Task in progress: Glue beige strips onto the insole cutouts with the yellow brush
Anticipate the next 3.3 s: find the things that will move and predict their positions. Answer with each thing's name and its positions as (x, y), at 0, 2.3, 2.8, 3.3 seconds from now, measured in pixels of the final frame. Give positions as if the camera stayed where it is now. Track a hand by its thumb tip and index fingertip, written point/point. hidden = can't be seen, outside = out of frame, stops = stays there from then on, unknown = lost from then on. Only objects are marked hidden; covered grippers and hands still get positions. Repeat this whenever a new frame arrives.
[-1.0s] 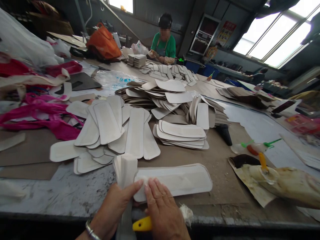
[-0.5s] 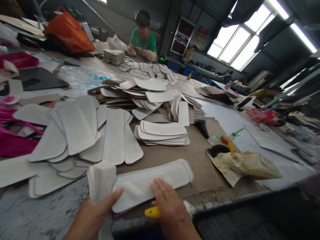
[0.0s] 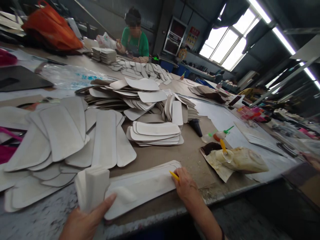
yellow glue brush: (176, 177) (192, 177) (210, 183) (196, 188)
bundle of beige strips: (93, 193) hidden hidden (79, 203)
white insole cutout: (142, 190) (142, 191) (175, 176) (143, 187)
right hand: (179, 177)/(173, 177) (188, 173)/(186, 172) (194, 177)/(189, 182) (184, 172)/(182, 178)

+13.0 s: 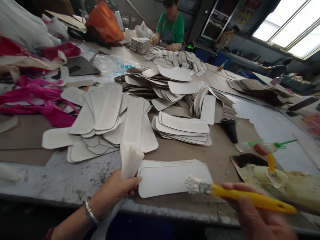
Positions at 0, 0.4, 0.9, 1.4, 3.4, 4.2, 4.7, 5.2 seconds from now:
yellow glue brush: hidden (181, 182) (176, 184) (182, 186) hidden (163, 192) (184, 190) (213, 218)
bundle of beige strips: (129, 167) (129, 166) (130, 166) (129, 168) (113, 173) (123, 184) (134, 187) (112, 183)
single beige strip: hidden hidden hidden hidden hidden (141, 183) (147, 214) (189, 233)
left hand: (144, 177)/(138, 184) (142, 178)/(136, 185) (140, 180)/(136, 188) (142, 179)/(136, 187) (129, 177)/(132, 188) (141, 200)/(148, 180) (155, 206)/(159, 189) (132, 182)/(130, 184)

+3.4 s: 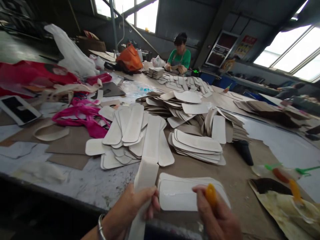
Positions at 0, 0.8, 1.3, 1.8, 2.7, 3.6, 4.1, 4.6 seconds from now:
yellow glue brush: hidden (192, 201) (209, 202) (239, 235) (177, 189) (225, 200) (221, 197) (221, 195)
bundle of beige strips: (145, 181) (158, 190) (166, 194) (142, 190) (149, 179) (152, 178) stops
single beige strip: hidden (172, 191) (179, 221) outside (191, 215) (188, 196) stops
left hand: (159, 186)/(159, 198) (177, 203)/(175, 190) (188, 211)/(185, 200) (160, 191)/(155, 195) (164, 190)/(160, 200) (166, 191)/(157, 206) (168, 192)/(159, 208) (167, 193)/(157, 209)

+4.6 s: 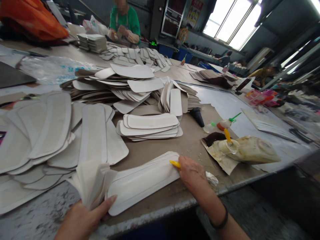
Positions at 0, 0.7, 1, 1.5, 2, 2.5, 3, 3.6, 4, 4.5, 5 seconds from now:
yellow glue brush: (177, 165) (196, 169) (195, 171) (191, 187) (188, 187) (186, 193) (184, 185) (159, 190) (166, 185) (157, 187) (170, 183)
bundle of beige strips: (92, 188) (85, 197) (77, 203) (54, 214) (51, 214) (56, 213) outside (32, 222) (16, 222) (26, 216) (58, 200)
white insole cutout: (144, 185) (148, 183) (144, 184) (136, 192) (135, 193) (132, 195) (106, 159) (127, 181) (121, 177) (124, 177) (43, 136)
single beige strip: (144, 183) (148, 183) (144, 184) (137, 191) (135, 191) (133, 194) (107, 159) (128, 180) (122, 177) (124, 176) (43, 136)
left hand: (115, 195)/(103, 220) (110, 198)/(101, 218) (101, 202)/(96, 216) (83, 209)/(89, 200) (82, 209)/(82, 210) (84, 205)/(94, 194) (40, 199)/(31, 195) (78, 208)/(70, 208) (67, 208)/(63, 206) (73, 203)/(67, 204) (92, 194)/(92, 196)
right hand: (182, 163)/(179, 167) (182, 167)/(184, 169) (179, 169)/(184, 169) (175, 174)/(178, 177) (172, 178)/(179, 190) (176, 175)/(178, 187) (171, 167)/(168, 177) (148, 169)/(153, 183) (158, 162)/(155, 180) (142, 170)/(150, 180) (178, 162)/(163, 169)

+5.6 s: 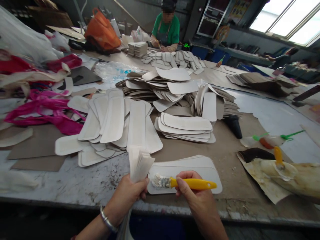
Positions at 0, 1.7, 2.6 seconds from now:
yellow glue brush: (185, 183) (180, 204) (220, 185)
right hand: (178, 176)/(180, 179) (177, 198)/(173, 191) (214, 179)/(212, 177)

